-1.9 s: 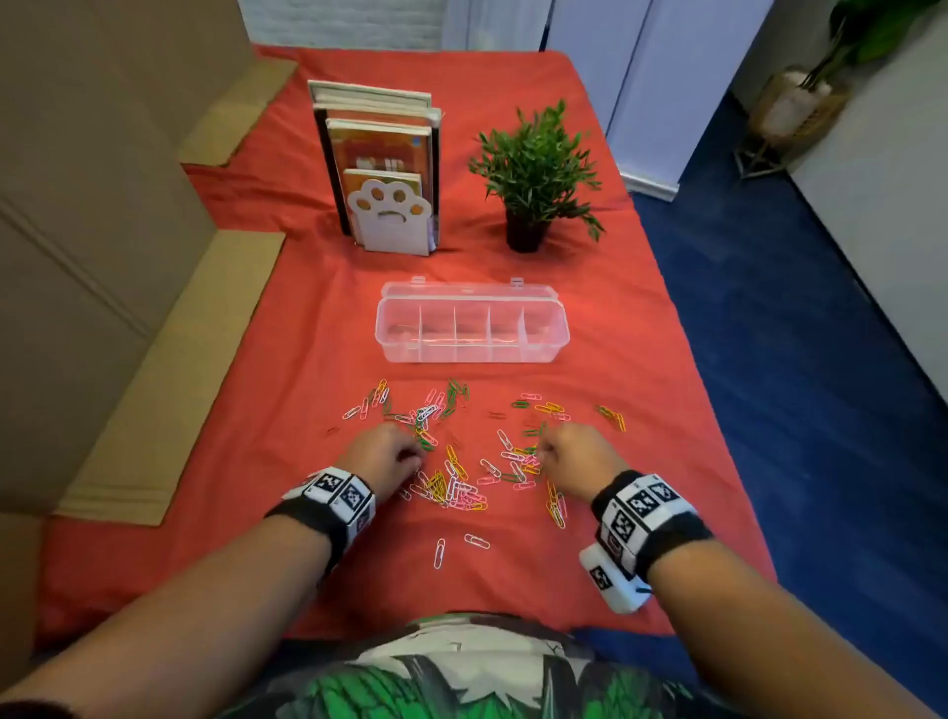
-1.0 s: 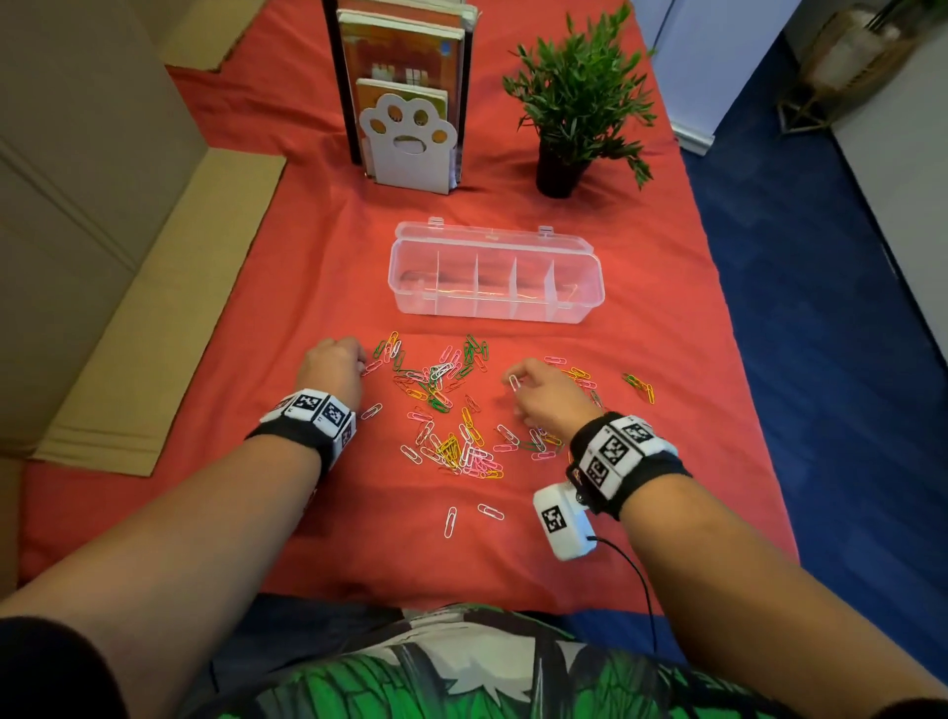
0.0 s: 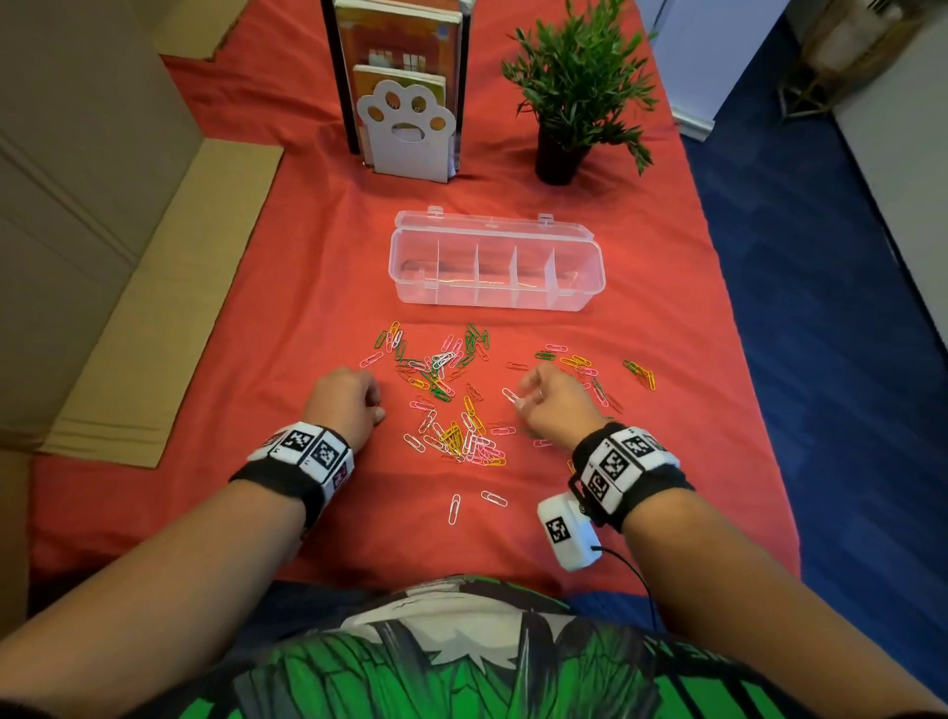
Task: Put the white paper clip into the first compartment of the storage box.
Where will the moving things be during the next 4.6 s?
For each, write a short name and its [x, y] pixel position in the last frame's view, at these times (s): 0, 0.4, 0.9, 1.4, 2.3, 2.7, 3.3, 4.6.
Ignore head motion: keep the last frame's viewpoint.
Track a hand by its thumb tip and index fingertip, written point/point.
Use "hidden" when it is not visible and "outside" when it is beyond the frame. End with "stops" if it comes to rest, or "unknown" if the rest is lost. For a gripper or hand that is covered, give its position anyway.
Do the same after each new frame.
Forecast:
white paper clip: [493, 498] [493, 498] [492, 500] [524, 449] hidden hidden hidden hidden
bunch of white paper clips: hidden hidden hidden hidden [385, 353] [399, 338] [417, 358] [413, 286]
bunch of white paper clips: [512, 396] [531, 402] hidden hidden hidden [504, 354] [521, 356] [511, 368]
left hand: [380, 413]/[375, 403] [396, 380]/[406, 384] [455, 516]/[472, 504] [461, 429]/[454, 425] [402, 359]/[397, 355] [402, 339]/[397, 339] [424, 330]/[441, 339] [430, 265]/[438, 263]
right hand: [520, 401]/[516, 393] [528, 384]/[520, 390] [494, 504]/[504, 491] [526, 449]/[525, 446] [455, 364]/[441, 349] [495, 361]/[494, 364] [516, 334]/[509, 343] [511, 362]/[493, 349]

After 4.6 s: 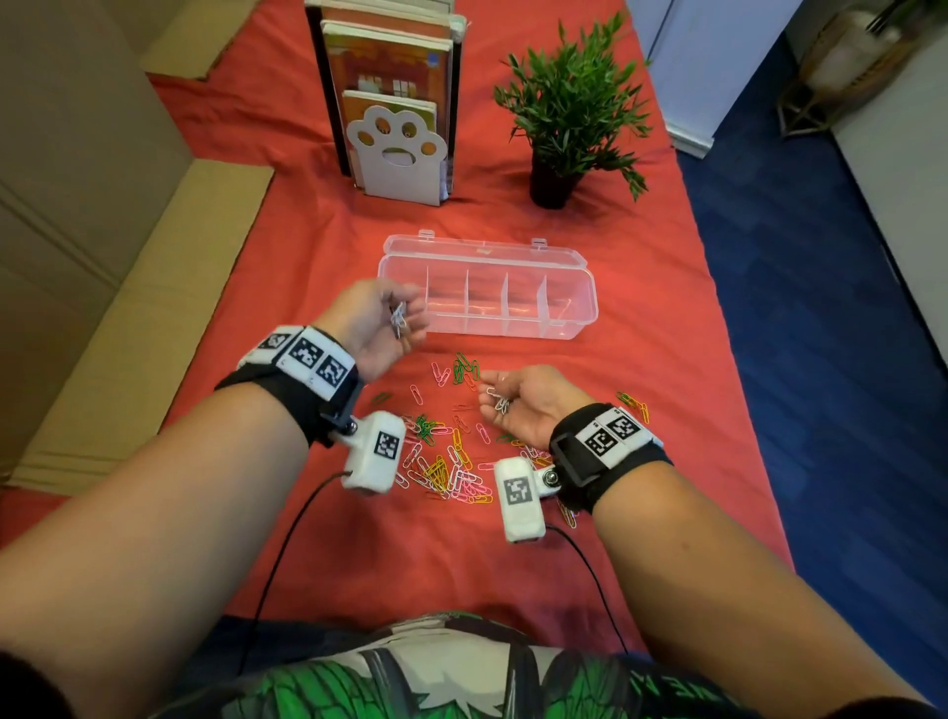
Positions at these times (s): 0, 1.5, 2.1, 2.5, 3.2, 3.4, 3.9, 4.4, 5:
bunch of white paper clips: hidden hidden hidden hidden hidden [425, 429] hidden hidden [396, 471]
left hand: [415, 298]/[423, 297] [443, 479]/[447, 442] [437, 458]/[454, 441] [414, 440]/[431, 427] [418, 440]/[435, 447] [415, 436]/[435, 430] [444, 474]/[438, 470] [447, 483]/[438, 474] [395, 452]/[411, 449]
right hand: [499, 396]/[481, 382] [475, 492]/[481, 471] [490, 441]/[482, 440] [488, 462]/[479, 445] [510, 440]/[500, 433] [526, 417]/[523, 408] [510, 419]/[509, 400] [518, 446]/[511, 444] [502, 485]/[499, 465]

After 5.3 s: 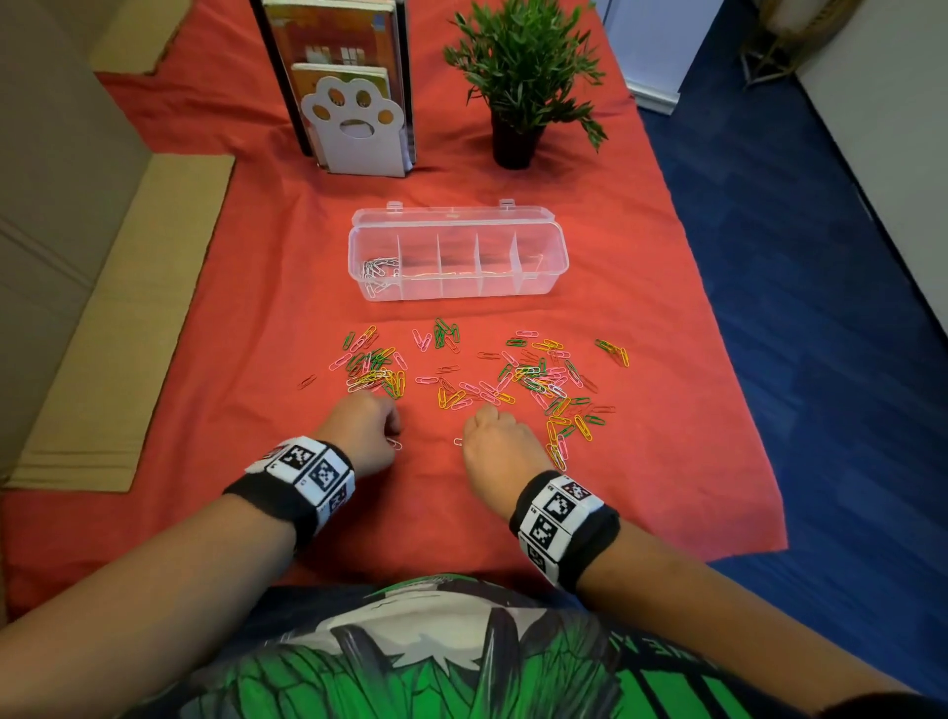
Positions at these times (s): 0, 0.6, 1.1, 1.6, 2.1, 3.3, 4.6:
bunch of white paper clips: [399, 416] [425, 389] [478, 387] [487, 386] hidden [499, 367] hidden
left hand: [385, 442]/[395, 434] [426, 387]/[433, 398] [488, 361]/[505, 367] [492, 359]/[511, 365] [522, 382]/[525, 364] [494, 371]/[493, 373] [496, 366]/[506, 354]
right hand: [484, 432]/[475, 422] [532, 386]/[534, 392] [583, 363]/[567, 368] [510, 382]/[513, 378] [576, 376]/[561, 380] [543, 395]/[546, 395] [539, 370]/[532, 365]

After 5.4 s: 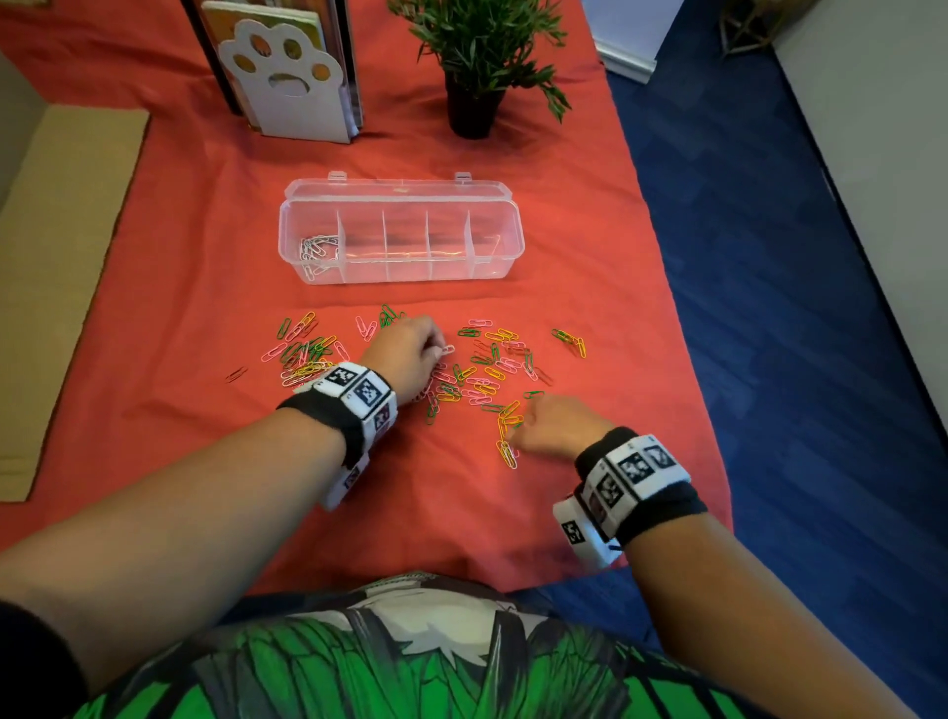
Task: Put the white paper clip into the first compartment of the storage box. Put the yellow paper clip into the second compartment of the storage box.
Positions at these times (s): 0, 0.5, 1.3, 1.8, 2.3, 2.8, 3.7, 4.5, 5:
bunch of white paper clips: [444, 350] [399, 388] hidden hidden hidden hidden [292, 315] hidden hidden
bunch of white paper clips: hidden hidden [451, 383] hidden hidden hidden [399, 322] [381, 237] hidden
left hand: [437, 347]/[441, 346] [415, 358]/[424, 365] [327, 354]/[322, 344] [291, 374]/[293, 368] [302, 376]/[303, 366] [306, 357]/[294, 368] [291, 295]/[318, 280] [248, 192]/[258, 187] [284, 350]/[292, 340]
right hand: [512, 430]/[529, 435] [502, 373]/[497, 382] [441, 364]/[436, 377] [338, 367]/[320, 362] [363, 357]/[357, 346] [412, 355]/[408, 350] [389, 304]/[373, 294] [383, 209]/[365, 217] [352, 247]/[338, 235]

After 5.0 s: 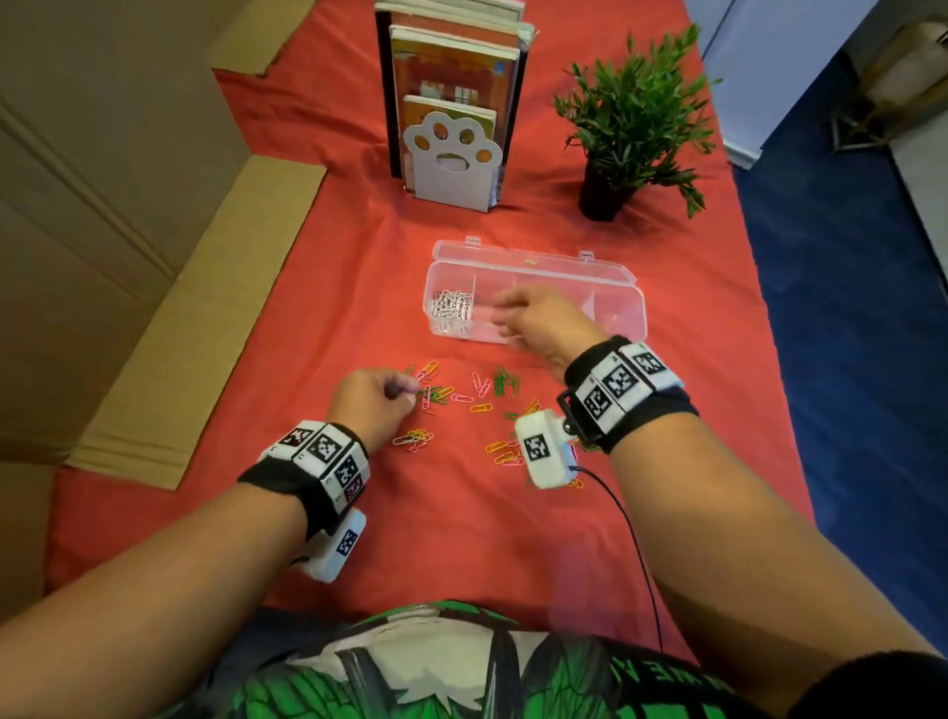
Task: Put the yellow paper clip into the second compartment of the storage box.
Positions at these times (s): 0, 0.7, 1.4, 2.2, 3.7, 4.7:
left hand: [412, 396]/[421, 389] [509, 455]/[516, 434] [453, 434]/[471, 433] [443, 419]/[466, 413] [400, 442]/[404, 421] [387, 393]/[410, 385]
right hand: [496, 316]/[485, 304] [566, 484]/[550, 485] [543, 402]/[536, 396] [555, 493]/[562, 473] [491, 448]/[490, 434] [494, 405]/[483, 395]

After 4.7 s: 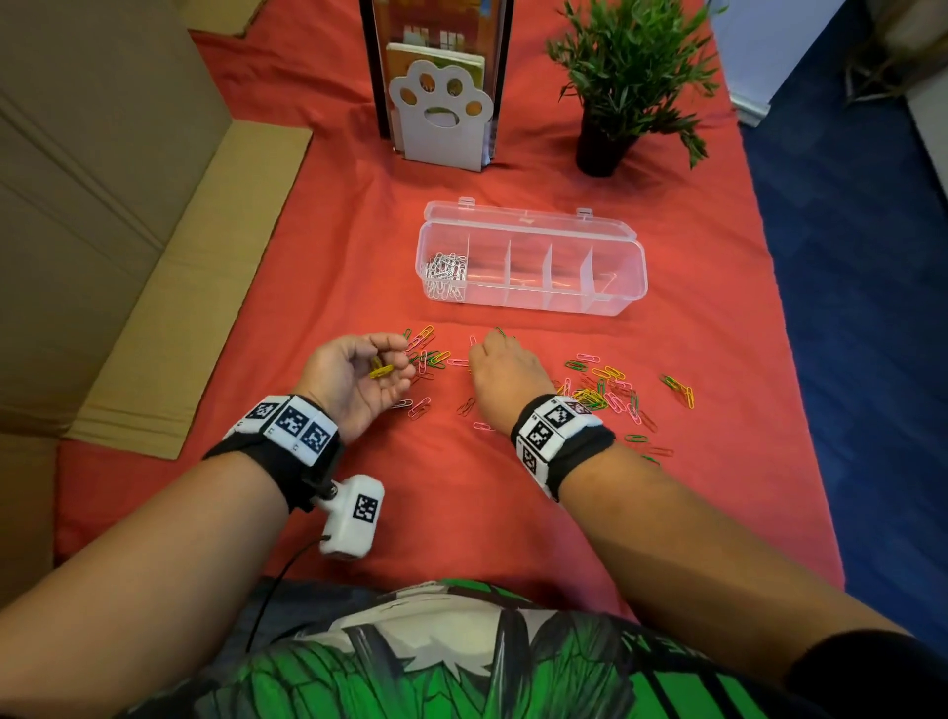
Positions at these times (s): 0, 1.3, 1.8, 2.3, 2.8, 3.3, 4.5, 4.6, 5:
bunch of yellow paper clips: [382, 371] hidden [415, 338] [423, 343] [483, 273] stops
bunch of yellow paper clips: hidden hidden [512, 345] [524, 350] [535, 316] [481, 273] stops
left hand: [381, 355]/[404, 346] [429, 327]/[427, 321] [413, 311]/[431, 314] [419, 308]/[454, 318] [453, 260]/[471, 238] [389, 416]/[392, 406] [440, 244]/[442, 244] [457, 261]/[460, 261] [555, 406]/[556, 399]
right hand: [491, 367]/[480, 357] [471, 374]/[465, 363] [523, 315]/[489, 321] [538, 317]/[501, 327] [539, 296]/[514, 294] [503, 273]/[487, 248] [585, 330]/[562, 316] [613, 353]/[593, 345] [667, 430]/[657, 430]

